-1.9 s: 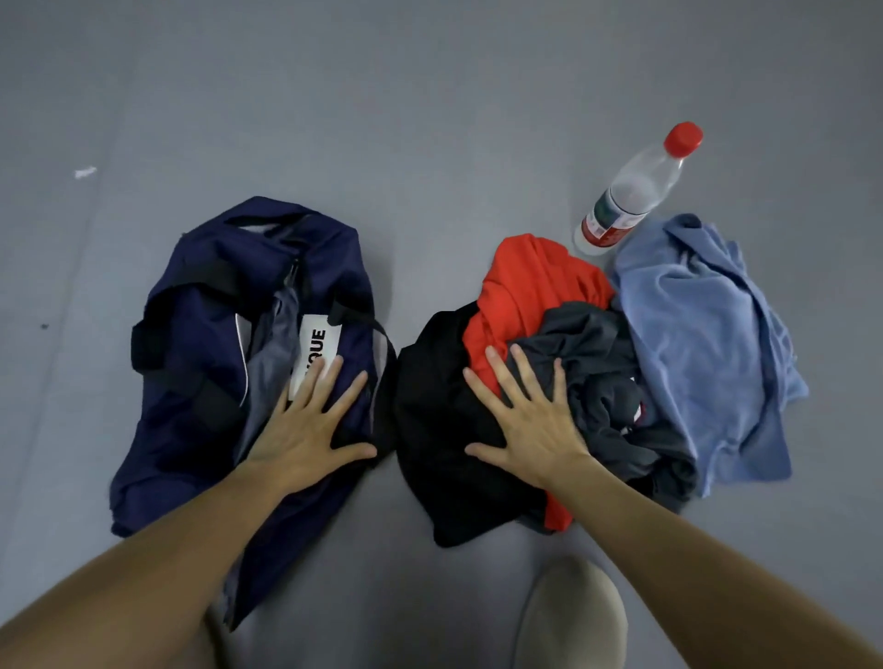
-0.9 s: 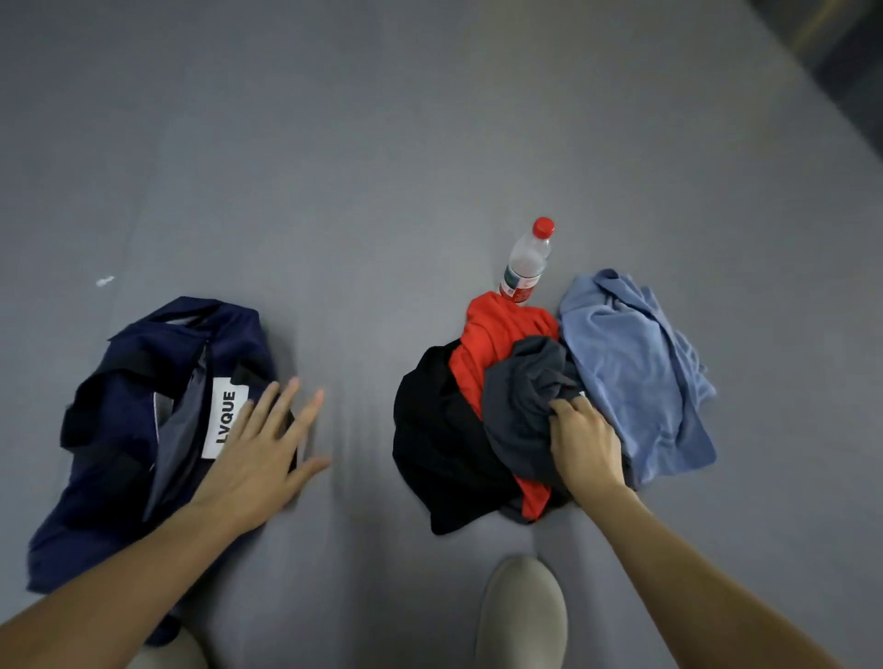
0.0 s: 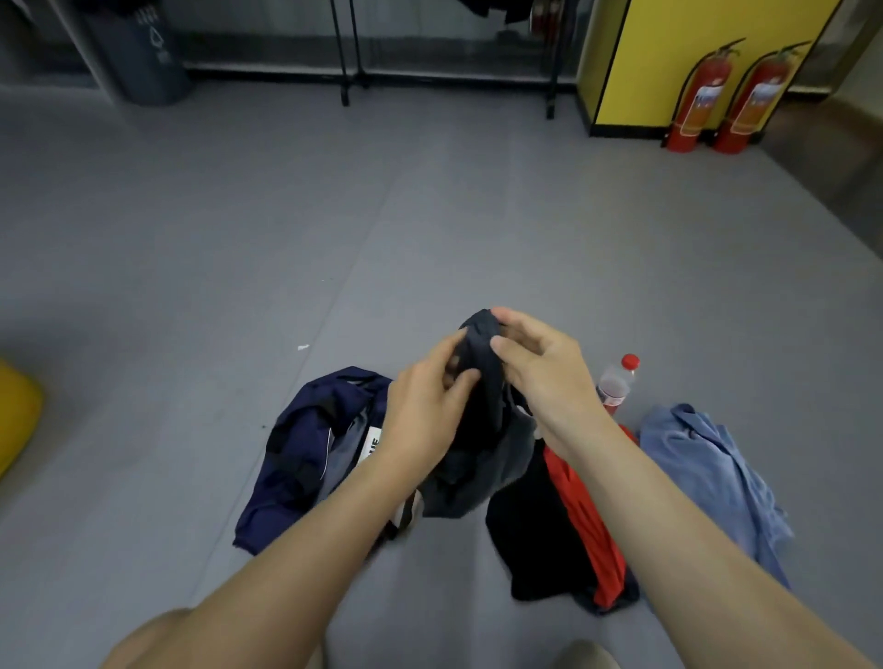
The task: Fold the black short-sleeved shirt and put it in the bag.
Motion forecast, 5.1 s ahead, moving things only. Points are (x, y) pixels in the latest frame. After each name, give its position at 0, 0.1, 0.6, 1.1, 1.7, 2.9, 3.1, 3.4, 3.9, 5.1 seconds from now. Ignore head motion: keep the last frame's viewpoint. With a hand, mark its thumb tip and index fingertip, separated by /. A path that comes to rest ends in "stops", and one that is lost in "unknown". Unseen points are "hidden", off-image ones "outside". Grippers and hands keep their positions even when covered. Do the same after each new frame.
dark short-sleeved shirt with white stripes: (479, 428) (465, 418) (414, 380) (448, 408) (448, 421) (451, 430) (442, 427) (424, 424) stops
left hand: (478, 374)/(475, 333) (459, 362)/(465, 325) (398, 321)/(404, 298) (450, 390)/(449, 347) (437, 341)/(439, 342) (435, 350)/(444, 340) (414, 340)/(418, 333) (380, 321)/(390, 304) (348, 322)/(365, 314) (318, 316)/(331, 309)
right hand: (495, 344)/(488, 312) (492, 360)/(476, 319) (440, 419)/(433, 330) (463, 352)/(462, 356) (463, 357)/(481, 372) (461, 371)/(451, 354) (462, 381)/(468, 363) (505, 398)/(495, 399) (498, 364)/(501, 371) (494, 388)/(511, 390)

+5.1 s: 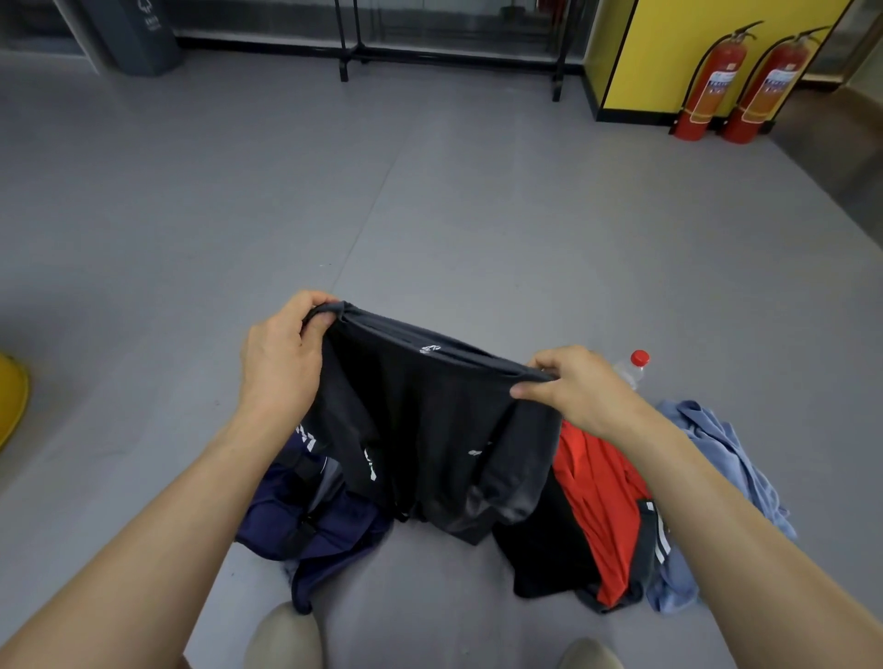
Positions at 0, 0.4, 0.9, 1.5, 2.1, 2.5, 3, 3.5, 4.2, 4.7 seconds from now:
dark short-sleeved shirt with white stripes: (430, 428) (448, 418) (464, 421) (455, 420) (476, 293) (474, 418) (469, 474) (462, 462) (454, 468) (468, 498)
navy duffel bag: (306, 503) (306, 503) (306, 503) (306, 503) (306, 503) (306, 503) (306, 503) (359, 434) (326, 451) (326, 451)
black garment: (549, 545) (549, 545) (549, 545) (549, 545) (549, 545) (549, 545) (549, 545) (536, 449) (582, 514) (582, 514)
left hand: (324, 310)/(337, 303) (345, 328)/(356, 319) (357, 334)/(372, 329) (359, 334)/(368, 336) (371, 240)/(375, 236) (389, 494)/(386, 495) (390, 523)/(387, 520) (363, 486)/(346, 461) (418, 557)/(417, 521) (439, 432)/(435, 404)
right hand: (509, 389)/(527, 392) (552, 356)/(556, 357) (577, 350)/(567, 353) (581, 347)/(552, 350) (639, 258)/(621, 237) (537, 511)/(528, 501) (524, 559)/(520, 550) (555, 514)/(557, 486) (497, 548)/(506, 512) (513, 564)/(518, 525)

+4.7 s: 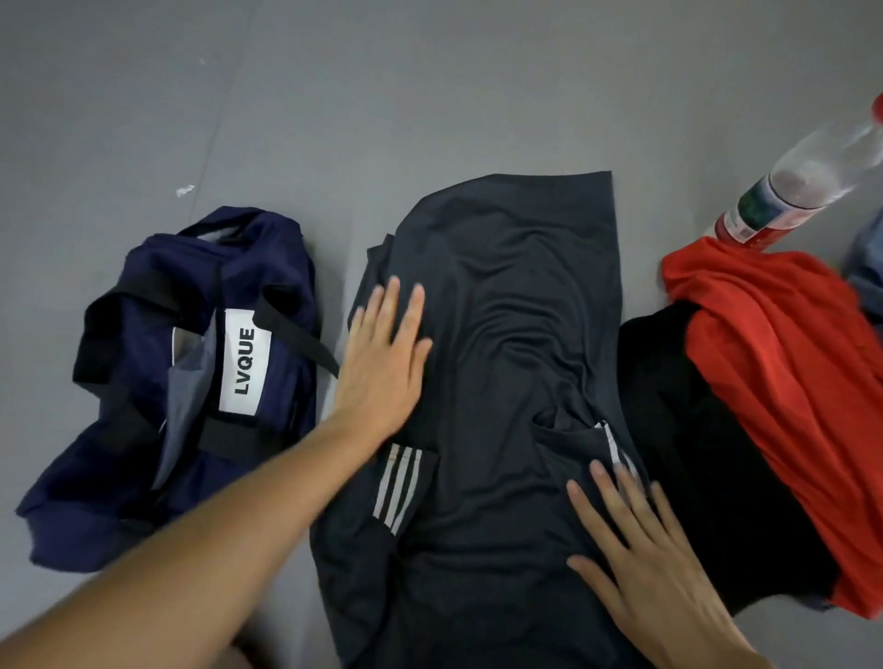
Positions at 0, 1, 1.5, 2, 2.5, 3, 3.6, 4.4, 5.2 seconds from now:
dark short-sleeved shirt with white stripes: (490, 428) (481, 393) (471, 397) (471, 397) (452, 409) (454, 409) (453, 404) (476, 417) (467, 423)
left hand: (421, 336)/(408, 285) (341, 219)/(343, 219) (414, 279)/(400, 241) (449, 516)/(445, 456) (553, 477)/(541, 438) (586, 443)/(576, 452) (492, 452)/(481, 460) (334, 500)/(345, 459) (332, 477)/(323, 467)
right hand: (575, 552)/(581, 481) (576, 549)/(588, 460) (565, 536)/(586, 465) (603, 553)/(615, 492) (594, 492)/(629, 454) (649, 497)/(648, 501) (523, 621)/(513, 610) (390, 489)/(395, 441) (438, 553)/(434, 534)

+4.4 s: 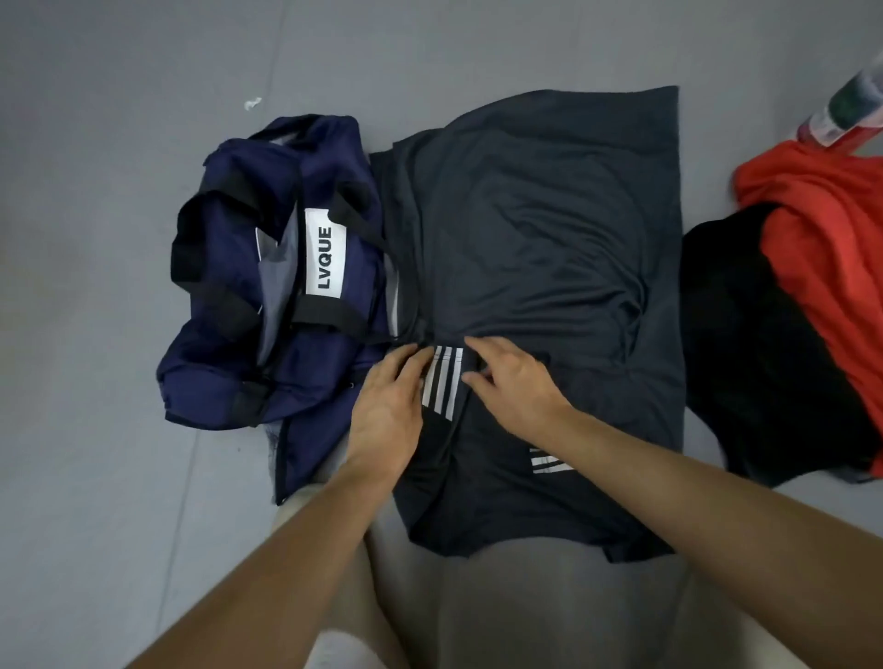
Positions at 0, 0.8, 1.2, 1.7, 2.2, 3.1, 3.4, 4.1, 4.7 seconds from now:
dark short-sleeved shirt with white stripes: (535, 324) (531, 326) (534, 325) (534, 329) (537, 331) (533, 277) (531, 279) (528, 285) (537, 287)
left hand: (414, 383)/(423, 349) (409, 366)/(401, 358) (477, 416)/(478, 373) (507, 494)/(488, 417) (429, 528)/(459, 469) (445, 323)/(444, 316) (493, 372)/(495, 330) (439, 431)/(435, 377) (430, 344)/(415, 346)
right hand: (468, 372)/(468, 334) (508, 429)/(503, 415) (531, 438)/(529, 395) (578, 500)/(573, 426) (639, 560)/(606, 483) (639, 338)/(640, 329) (587, 393)/(593, 340) (652, 429)/(640, 387) (666, 333)/(665, 333)

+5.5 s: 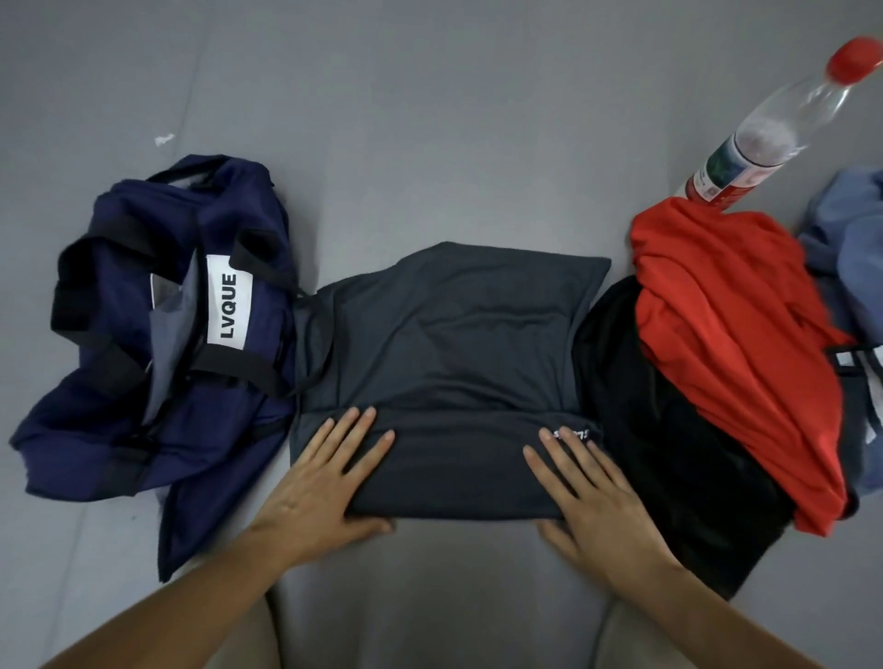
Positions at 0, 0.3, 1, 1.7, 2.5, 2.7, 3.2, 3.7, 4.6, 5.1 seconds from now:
dark short-sleeved shirt with white stripes: (444, 389) (445, 377) (454, 338) (451, 373) (457, 361) (456, 367) (453, 380) (479, 321) (499, 343) (501, 341)
left hand: (391, 517)/(385, 430) (345, 481)/(363, 436) (396, 393)/(390, 343) (333, 413)/(343, 402) (415, 362)/(415, 310) (407, 313)/(416, 257) (390, 499)/(399, 464) (456, 448)/(468, 406) (496, 415)/(488, 373) (484, 456)/(487, 390)
right hand: (545, 518)/(536, 448) (551, 482)/(536, 452) (524, 428)/(531, 359) (569, 417)/(554, 411) (513, 444)/(535, 394) (469, 507)/(483, 456) (467, 544)/(436, 492) (526, 455)/(484, 411) (511, 459)/(497, 405) (504, 455)/(507, 387)

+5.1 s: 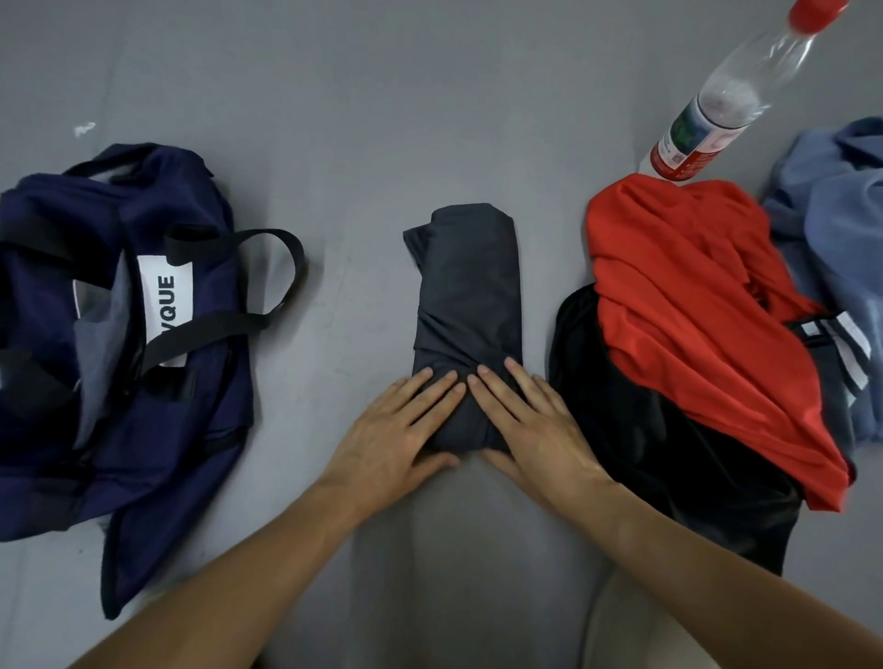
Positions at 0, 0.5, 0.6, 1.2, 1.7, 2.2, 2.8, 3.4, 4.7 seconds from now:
dark short-sleeved shirt with white stripes: (469, 328) (463, 334) (460, 364) (457, 359) (447, 381) (433, 375) (449, 376) (62, 316) (47, 369)
navy duffel bag: (110, 352) (110, 352) (110, 352) (110, 352) (110, 352) (110, 352) (110, 352) (110, 352) (73, 326)
left hand: (458, 451)/(457, 381) (457, 408)/(452, 375) (458, 404)/(444, 371) (457, 444)/(460, 375) (457, 390)/(437, 400) (417, 383)/(396, 416) (442, 347)/(442, 352) (32, 238)/(71, 219) outside
right hand: (480, 448)/(479, 376) (480, 416)/(486, 385) (480, 411)/(492, 381) (489, 444)/(479, 379) (476, 399)/(488, 340) (438, 383)/(442, 329) (432, 385)/(445, 333) outside/(43, 208) (38, 384)/(27, 319)

